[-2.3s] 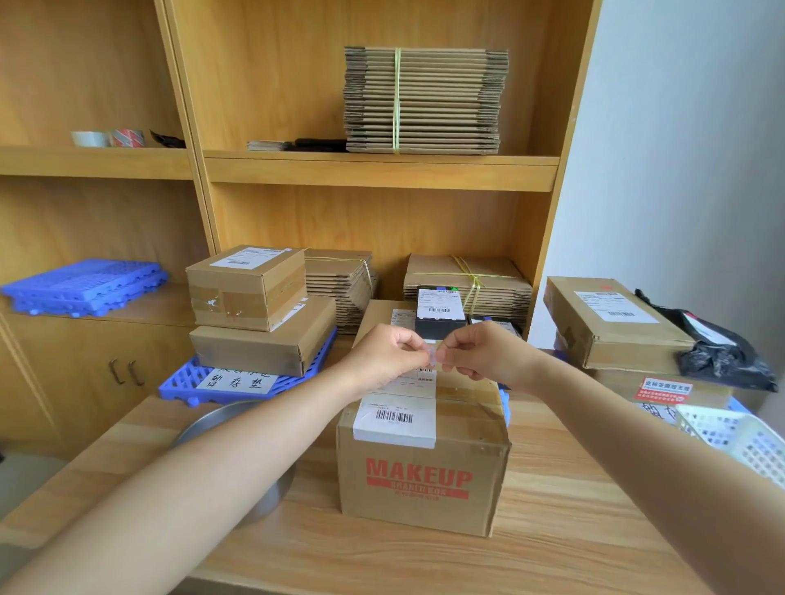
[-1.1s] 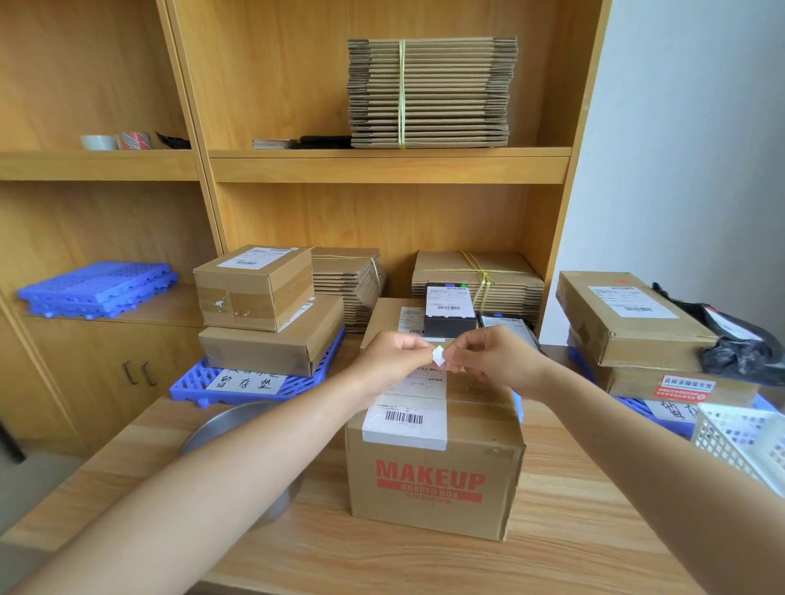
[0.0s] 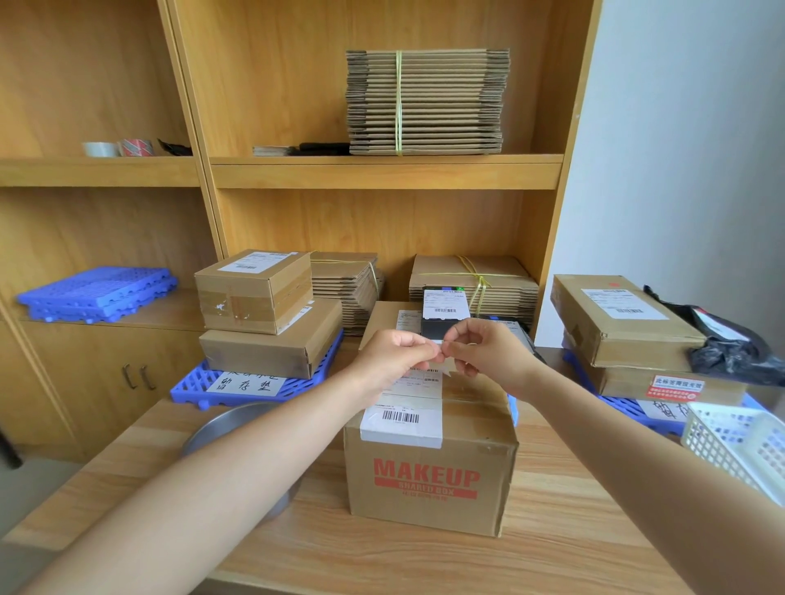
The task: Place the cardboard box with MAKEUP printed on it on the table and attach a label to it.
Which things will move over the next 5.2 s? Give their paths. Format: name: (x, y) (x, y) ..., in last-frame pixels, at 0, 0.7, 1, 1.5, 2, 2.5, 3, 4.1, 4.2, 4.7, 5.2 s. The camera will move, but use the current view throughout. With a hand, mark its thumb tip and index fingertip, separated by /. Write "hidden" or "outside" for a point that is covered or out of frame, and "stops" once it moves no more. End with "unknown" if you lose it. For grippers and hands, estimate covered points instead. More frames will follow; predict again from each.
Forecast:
cardboard box with red MAKEUP print: (430, 447) (430, 447) (430, 447) (430, 447) (511, 468) (584, 476) (572, 470) (572, 470) (572, 470) (572, 470) (568, 479)
small white sticker: (444, 363) hidden hidden hidden hidden (422, 443) (422, 443) hidden hidden hidden hidden
left hand: (436, 347)/(443, 351) (396, 348)/(405, 350) (392, 339)/(401, 345) (406, 349)/(407, 347) (469, 396)/(467, 377) (501, 369)/(506, 365) (393, 379)/(401, 384) (363, 419)/(373, 425) (361, 412)/(372, 422) (452, 384)/(458, 393) (574, 472)/(572, 414)
right hand: (444, 347)/(446, 348) (452, 358)/(443, 358) (475, 340)/(463, 344) (464, 353)/(462, 351) (522, 389)/(525, 362) (594, 387)/(593, 374) (442, 367)/(442, 376) (430, 440)/(420, 440) (421, 426)/(414, 428) (540, 357)/(523, 361) (650, 397)/(628, 398)

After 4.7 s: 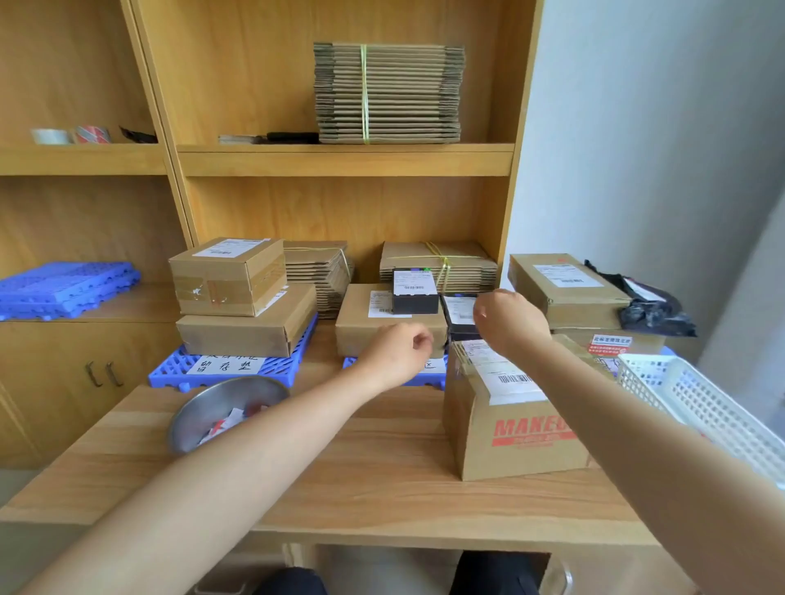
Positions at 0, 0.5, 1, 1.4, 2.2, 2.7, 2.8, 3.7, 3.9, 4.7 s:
cardboard box with red MAKEUP print: (521, 409) (523, 412) (428, 405) (428, 395) stops
small white sticker: hidden hidden hidden (409, 315) (426, 307) (523, 306) (558, 310) (745, 387) (736, 404) hidden
left hand: (425, 341)/(430, 349) (527, 403)/(525, 360) (426, 348)/(414, 342) (409, 324)/(405, 319) (424, 312)/(428, 315) (516, 305)/(520, 310) (550, 307)/(555, 313) (722, 378)/(721, 380) (690, 385)/(694, 384) (675, 375)/(676, 379)
right hand: (498, 315)/(484, 320) (585, 342)/(570, 345) (435, 324)/(427, 331) (411, 315)/(407, 320) (427, 308)/(424, 313) (535, 307)/(528, 317) (564, 307)/(560, 316) (765, 387)/(760, 401) (749, 405)/(746, 410) (724, 394)/(720, 404)

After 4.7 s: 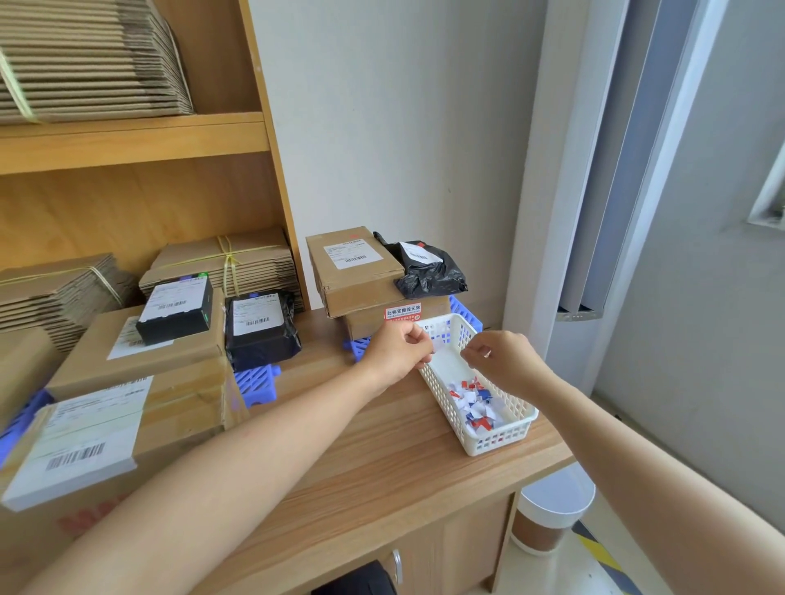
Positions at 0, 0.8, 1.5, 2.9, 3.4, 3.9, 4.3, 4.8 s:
cardboard box with red MAKEUP print: (116, 460) (116, 460) (116, 460) (116, 460) (116, 460) (156, 469) (141, 521) (83, 522)
small white sticker: hidden (235, 316) (143, 377) (141, 385) outside outside stops
left hand: (427, 345)/(427, 349) (227, 319)/(230, 316) (100, 366)/(113, 363) (98, 371)/(113, 366) (99, 371)/(112, 369) (84, 409)/(101, 403) (14, 489)/(31, 469) outside
right hand: (467, 351)/(467, 361) (251, 314)/(259, 323) (157, 369)/(166, 369) (140, 380)/(185, 337) (152, 376)/(190, 334) (125, 417)/(174, 368) (140, 454)/(188, 412) outside/(1, 515)

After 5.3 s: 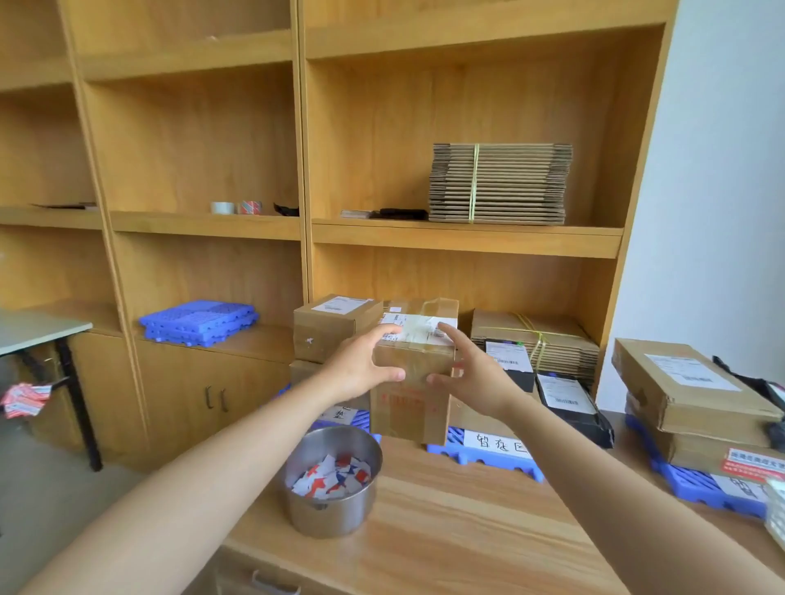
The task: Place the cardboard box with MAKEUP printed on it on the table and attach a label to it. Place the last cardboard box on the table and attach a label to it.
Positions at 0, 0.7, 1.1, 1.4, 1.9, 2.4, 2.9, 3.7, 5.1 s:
cardboard box with red MAKEUP print: (416, 369) (389, 335) stops
flat square cardboard box with shipping label: hidden hidden hidden hidden outside outside outside outside (81, 545)
left hand: (405, 373)/(401, 327) (373, 320)/(375, 299) (361, 326)/(357, 298) (347, 342)/(345, 324) (199, 479)/(217, 470) outside outside outside outside
right hand: (427, 379)/(437, 325) (398, 332)/(405, 301) (393, 335)/(412, 301) (396, 339)/(402, 322) (270, 458)/(241, 462) outside outside outside (175, 447)/(207, 424)

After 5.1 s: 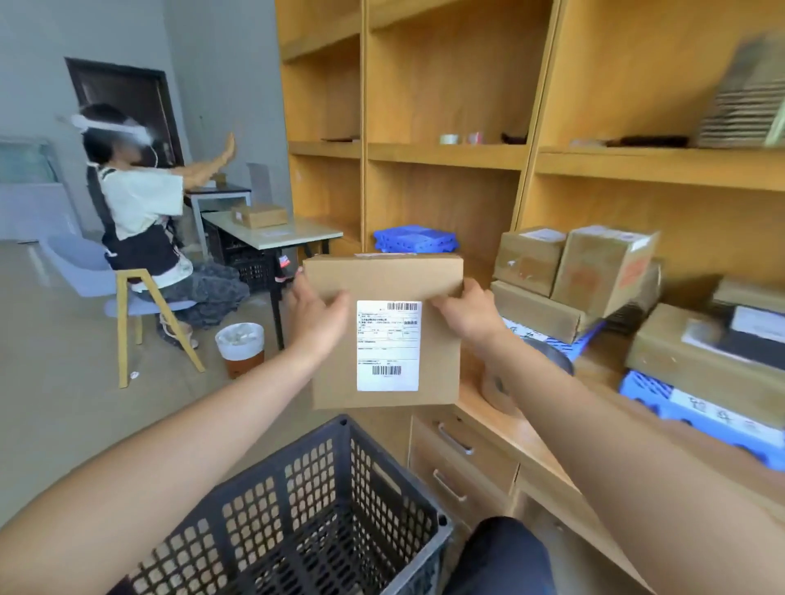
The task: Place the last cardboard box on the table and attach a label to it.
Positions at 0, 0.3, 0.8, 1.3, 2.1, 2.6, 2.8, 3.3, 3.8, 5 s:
flat square cardboard box with shipping label: (385, 331) (525, 279) outside (762, 518) stops
left hand: (338, 294)/(306, 274) (479, 231)/(448, 214) (742, 300)/(703, 275) (708, 425)/(687, 413) (540, 333)/(544, 331) (498, 341)/(512, 337) (493, 343)/(511, 337) (494, 340)/(511, 336) (517, 332)/(532, 328) (766, 406)/(771, 414)
right hand: (435, 295)/(451, 291) (593, 235)/(615, 234) outside outside (605, 350)/(610, 362) (528, 377)/(520, 378) (516, 388)/(502, 388) (517, 381)/(511, 382) (565, 357)/(556, 360) (780, 411)/(779, 428)

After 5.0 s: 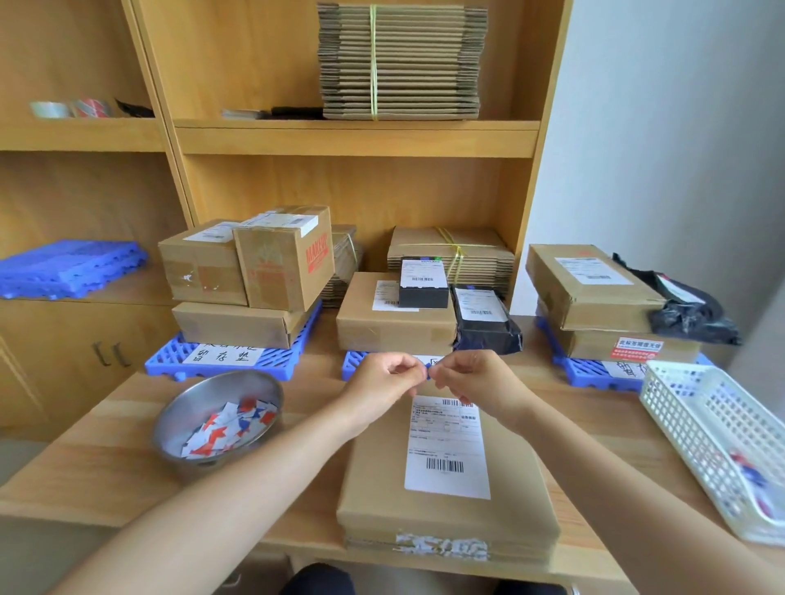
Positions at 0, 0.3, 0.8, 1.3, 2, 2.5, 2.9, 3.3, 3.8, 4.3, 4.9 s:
small blue sticker: (429, 371) (423, 371) (421, 374) (415, 373) (420, 369) (418, 369) (418, 374) stops
left hand: (422, 369)/(427, 377) (416, 371)/(422, 375) (417, 376)/(422, 376) (413, 376)/(415, 380) (418, 374)/(415, 381) (414, 371)/(418, 378) (414, 375)/(415, 375) (417, 382)/(414, 383) (416, 383)/(415, 394) (415, 382)/(420, 392) (419, 384)/(418, 384)

